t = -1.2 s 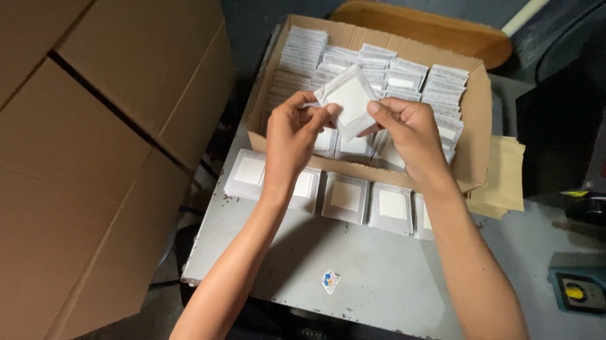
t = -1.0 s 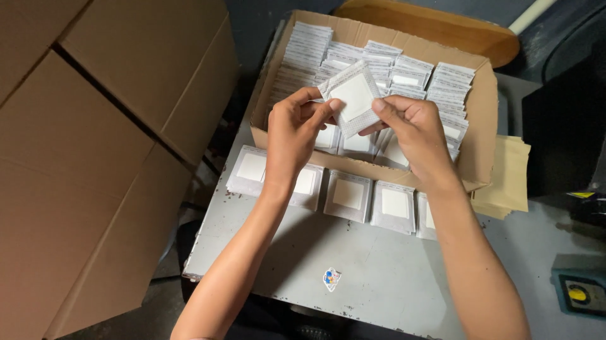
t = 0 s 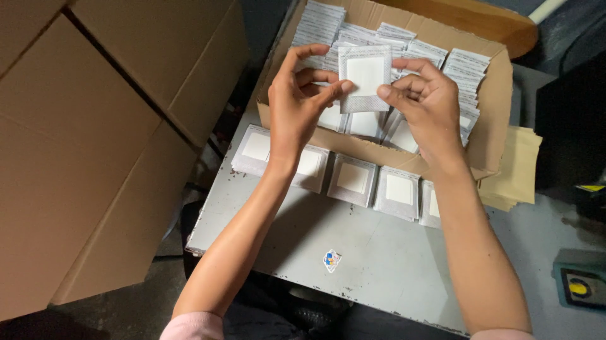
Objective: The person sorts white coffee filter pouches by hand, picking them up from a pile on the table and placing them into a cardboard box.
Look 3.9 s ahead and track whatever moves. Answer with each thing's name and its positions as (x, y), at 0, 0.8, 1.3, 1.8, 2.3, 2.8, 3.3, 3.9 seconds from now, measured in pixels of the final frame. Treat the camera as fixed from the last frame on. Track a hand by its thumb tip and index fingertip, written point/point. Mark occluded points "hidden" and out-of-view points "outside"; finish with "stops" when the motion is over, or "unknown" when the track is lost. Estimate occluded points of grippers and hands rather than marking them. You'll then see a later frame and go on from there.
white square coffee filter pouch: (365, 78) (334, 118) (304, 169) (299, 170) (298, 171) (299, 171) (295, 171) (307, 171)
left hand: (353, 82)/(327, 56) (318, 115)/(304, 110) (285, 169)/(288, 159) (282, 163)/(285, 150) (286, 163)/(284, 150) (287, 158)/(285, 150) (288, 156)/(285, 148) (295, 151)/(291, 143)
right hand: (378, 88)/(390, 65) (354, 131)/(351, 123) (317, 192)/(318, 185) (317, 189)/(313, 174) (312, 195)/(306, 173) (306, 190)/(303, 169) (304, 194)/(304, 172) (427, 113)/(431, 102)

